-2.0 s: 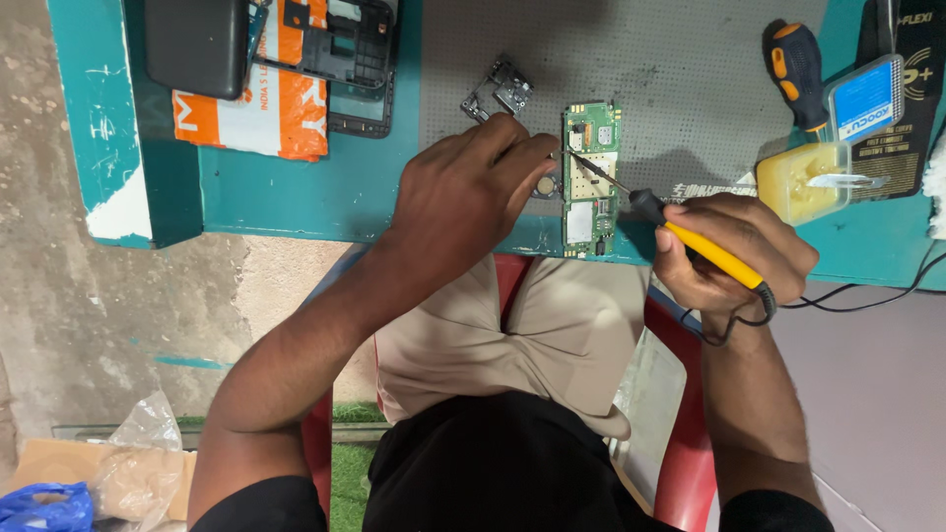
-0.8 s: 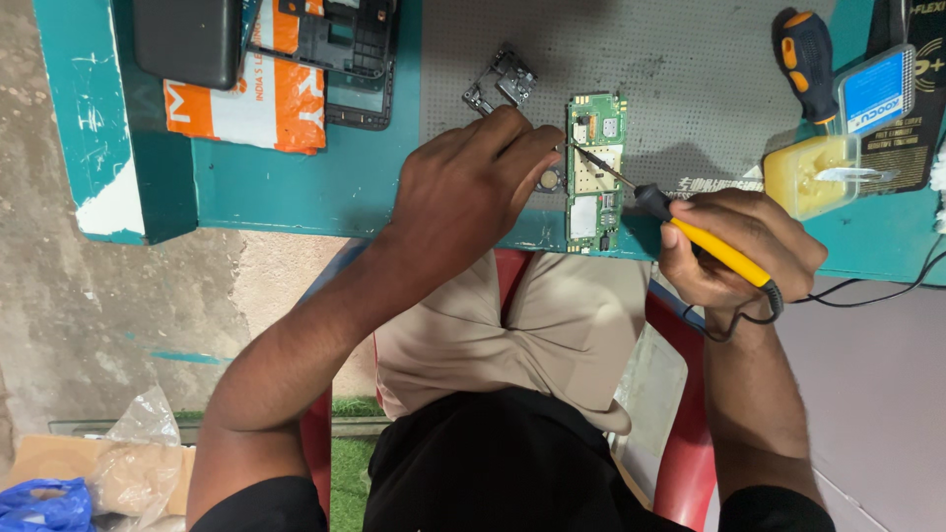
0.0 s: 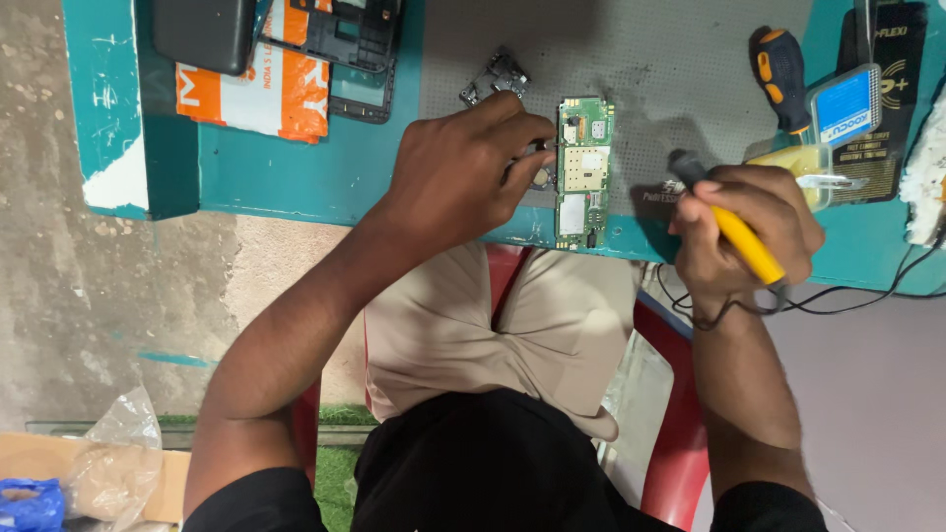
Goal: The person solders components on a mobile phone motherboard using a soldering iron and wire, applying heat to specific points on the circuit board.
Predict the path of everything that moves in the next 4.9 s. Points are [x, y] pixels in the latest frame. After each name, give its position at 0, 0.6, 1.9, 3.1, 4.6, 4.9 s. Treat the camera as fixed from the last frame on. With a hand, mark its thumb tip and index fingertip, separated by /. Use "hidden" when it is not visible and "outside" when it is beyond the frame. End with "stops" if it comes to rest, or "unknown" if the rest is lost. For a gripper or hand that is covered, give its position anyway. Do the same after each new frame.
yellow-handled soldering iron: [727, 223] [697, 214] [690, 209] stops
right hand: [677, 192]/[717, 177] [664, 208]/[688, 192] [657, 199]/[681, 186] stops

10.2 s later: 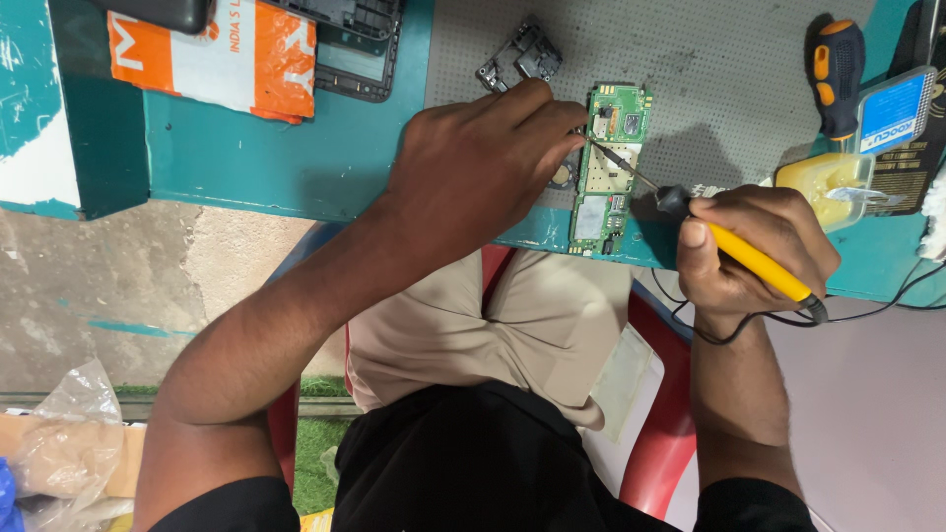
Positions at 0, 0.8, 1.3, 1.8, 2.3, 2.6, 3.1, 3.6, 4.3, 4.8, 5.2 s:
yellow-handled soldering iron: [720, 235] [716, 234] [714, 237] [713, 237] [712, 237] [708, 239] [700, 245] [695, 249] [692, 251] stops
right hand: [685, 217]/[707, 203] [683, 216]/[705, 202] [681, 216]/[704, 205] [682, 218]/[705, 207] [681, 219]/[703, 205] [677, 218]/[700, 207] [670, 220]/[692, 212] [668, 222]/[690, 214] [664, 227]/[685, 219] stops

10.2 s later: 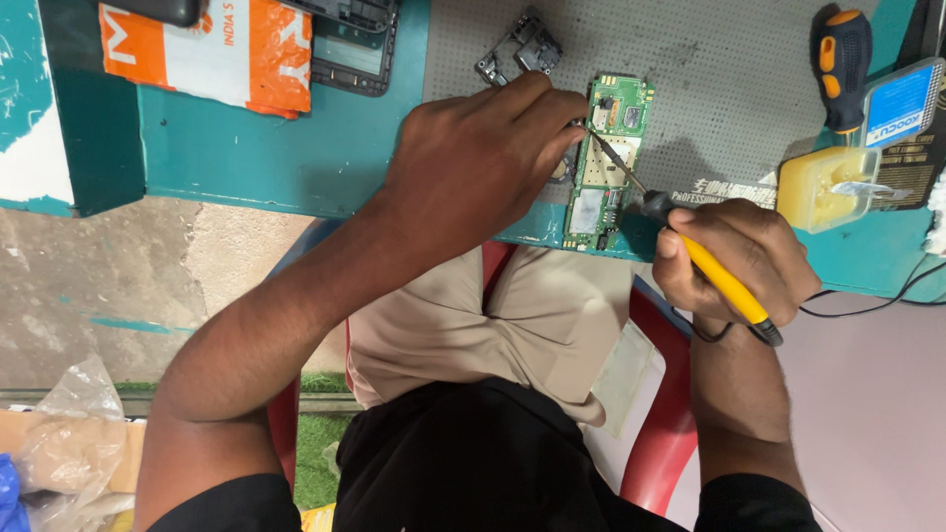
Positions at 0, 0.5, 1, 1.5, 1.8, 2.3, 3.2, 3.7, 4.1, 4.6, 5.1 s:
yellow-handled soldering iron: [692, 248] [693, 247] [724, 232] [800, 188] [804, 177] [760, 186] [748, 182] stops
right hand: [669, 221]/[687, 215] [667, 222]/[686, 213] [694, 211]/[717, 197] [775, 170]/[791, 165] [781, 168]/[792, 152] [734, 185]/[754, 157] [721, 177]/[742, 153] stops

